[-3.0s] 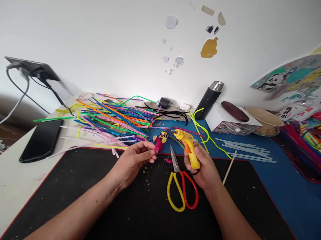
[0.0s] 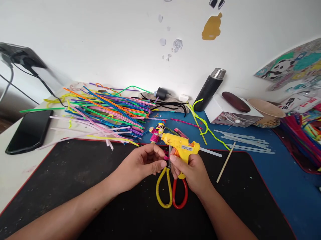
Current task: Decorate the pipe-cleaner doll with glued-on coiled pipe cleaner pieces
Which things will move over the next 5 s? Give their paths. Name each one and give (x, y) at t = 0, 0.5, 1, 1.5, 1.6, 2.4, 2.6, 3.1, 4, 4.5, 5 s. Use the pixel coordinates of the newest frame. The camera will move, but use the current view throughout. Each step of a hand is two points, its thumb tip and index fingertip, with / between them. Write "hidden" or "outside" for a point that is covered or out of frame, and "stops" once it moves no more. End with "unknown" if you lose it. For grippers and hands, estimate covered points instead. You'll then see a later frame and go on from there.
yellow hot glue gun: (182, 146) (180, 146) (180, 145) (179, 146) (179, 146) (195, 131) (196, 131) (193, 131) (190, 132) (188, 134) (187, 135)
small magenta pipe-cleaner coil: (166, 159) (166, 156) (166, 155) (167, 155) (167, 154) (181, 134) (183, 134) (180, 134) (177, 135) (175, 138) (173, 139)
left hand: (171, 163)/(164, 159) (167, 158)/(161, 160) (168, 158)/(163, 159) (168, 154)/(163, 158) (168, 153)/(162, 157) (161, 144)/(158, 148) (157, 140)/(154, 144) (158, 143)/(156, 147) (163, 151)/(167, 149) (164, 152)/(164, 150) (163, 152)/(163, 153)
right hand: (170, 154)/(170, 158) (169, 154)/(167, 156) (168, 154)/(169, 157) (167, 154)/(168, 156) (167, 154)/(167, 157) (184, 133)/(183, 139) (185, 133)/(185, 138) (182, 133)/(182, 138) (179, 135)/(179, 140) (177, 137)/(177, 142) (176, 139)/(176, 144)

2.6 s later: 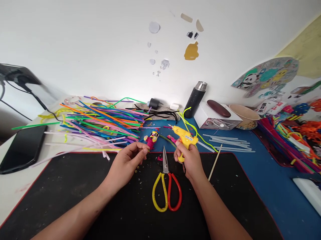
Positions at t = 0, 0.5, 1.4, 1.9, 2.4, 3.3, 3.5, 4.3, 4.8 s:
yellow hot glue gun: (185, 137) (182, 137) (180, 139) (178, 141) (177, 141) (178, 142) stops
small magenta pipe-cleaner coil: (174, 141) (171, 140) (169, 142) (167, 145) stops
small magenta pipe-cleaner coil: (160, 159) (160, 159) (161, 159) (160, 159) (161, 157) (160, 158) (160, 158) (157, 151) (156, 152)
left hand: (150, 148)/(148, 152) (152, 151)/(150, 154) (158, 157)/(161, 155) (158, 158)/(159, 157) (157, 159)/(157, 160) (157, 157)/(158, 157) (157, 158)/(157, 159) (157, 150)/(153, 150) (157, 151)/(154, 149)
right hand: (175, 140)/(176, 144) (173, 140)/(174, 144) (170, 142)/(171, 146) (169, 144)/(169, 149) stops

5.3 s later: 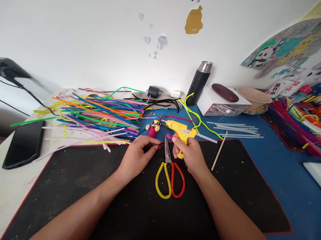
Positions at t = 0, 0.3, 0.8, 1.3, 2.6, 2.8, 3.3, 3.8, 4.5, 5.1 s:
yellow hot glue gun: (182, 131) (182, 131) (182, 131) (181, 131) (179, 132) (180, 132) (179, 132) (180, 132) (179, 133) (176, 135)
small magenta pipe-cleaner coil: (169, 136) (169, 136) (169, 137) (169, 137) (167, 138) (167, 138) (167, 138) (168, 137) (166, 138) (163, 143)
right hand: (171, 136)/(173, 140) (172, 135)/(173, 140) (172, 136)/(172, 140) (171, 136)/(171, 140) (170, 137)/(170, 141) (170, 137)/(170, 141) (169, 138)/(170, 141) (170, 136)/(171, 141) (168, 137)/(170, 143) (166, 141)/(167, 146)

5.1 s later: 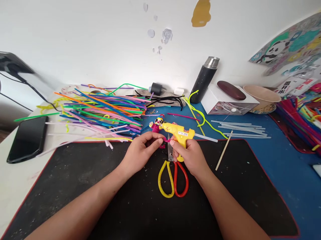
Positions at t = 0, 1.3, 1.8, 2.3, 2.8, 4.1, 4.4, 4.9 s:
yellow hot glue gun: (180, 133) (177, 138) (174, 141) stops
small magenta pipe-cleaner coil: (167, 141) (146, 129) (148, 130) stops
left hand: (164, 139)/(164, 139) (146, 127)/(145, 134) (148, 128)/(146, 134) stops
right hand: (169, 139)/(171, 144) (168, 143)/(175, 157) (165, 147)/(170, 157) (166, 146)/(167, 149) (166, 145)/(166, 147) (167, 145)/(167, 148) stops

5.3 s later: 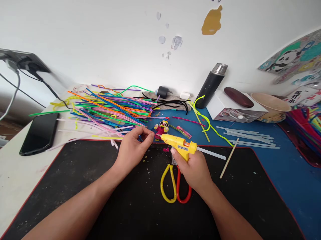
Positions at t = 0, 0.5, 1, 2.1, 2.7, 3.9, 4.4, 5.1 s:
yellow hot glue gun: (181, 145) (182, 145) (181, 145) (184, 143) (199, 133) (194, 136) stops
left hand: (154, 133)/(153, 138) (153, 132)/(151, 138) (153, 132)/(151, 137) (153, 132)/(151, 137) (151, 131)/(149, 137) (143, 129)/(142, 135) stops
right hand: (172, 149)/(172, 153) (173, 148)/(173, 156) (172, 149)/(173, 155) (175, 146)/(177, 156) (198, 129)/(191, 140) (163, 162)/(164, 163) (148, 161)/(146, 161) (149, 162)/(148, 163)

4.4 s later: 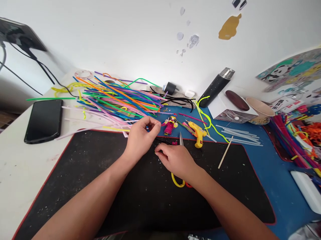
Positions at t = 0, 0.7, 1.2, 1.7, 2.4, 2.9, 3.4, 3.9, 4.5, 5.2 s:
tiny gold ring: (157, 151) (157, 153) (166, 135) (168, 130) stops
left hand: (160, 123)/(159, 128) (160, 124)/(159, 129) (160, 124)/(159, 130) (163, 126)/(161, 131) (164, 127)/(163, 132) (164, 128)/(163, 133) stops
right hand: (159, 152)/(157, 152) (159, 153)/(158, 154) (167, 135)/(167, 138) (169, 129)/(169, 132) (169, 128)/(169, 132) (169, 129)/(169, 133) (169, 128)/(169, 133) (169, 129)/(170, 133) (170, 129)/(172, 133) (171, 129)/(168, 131)

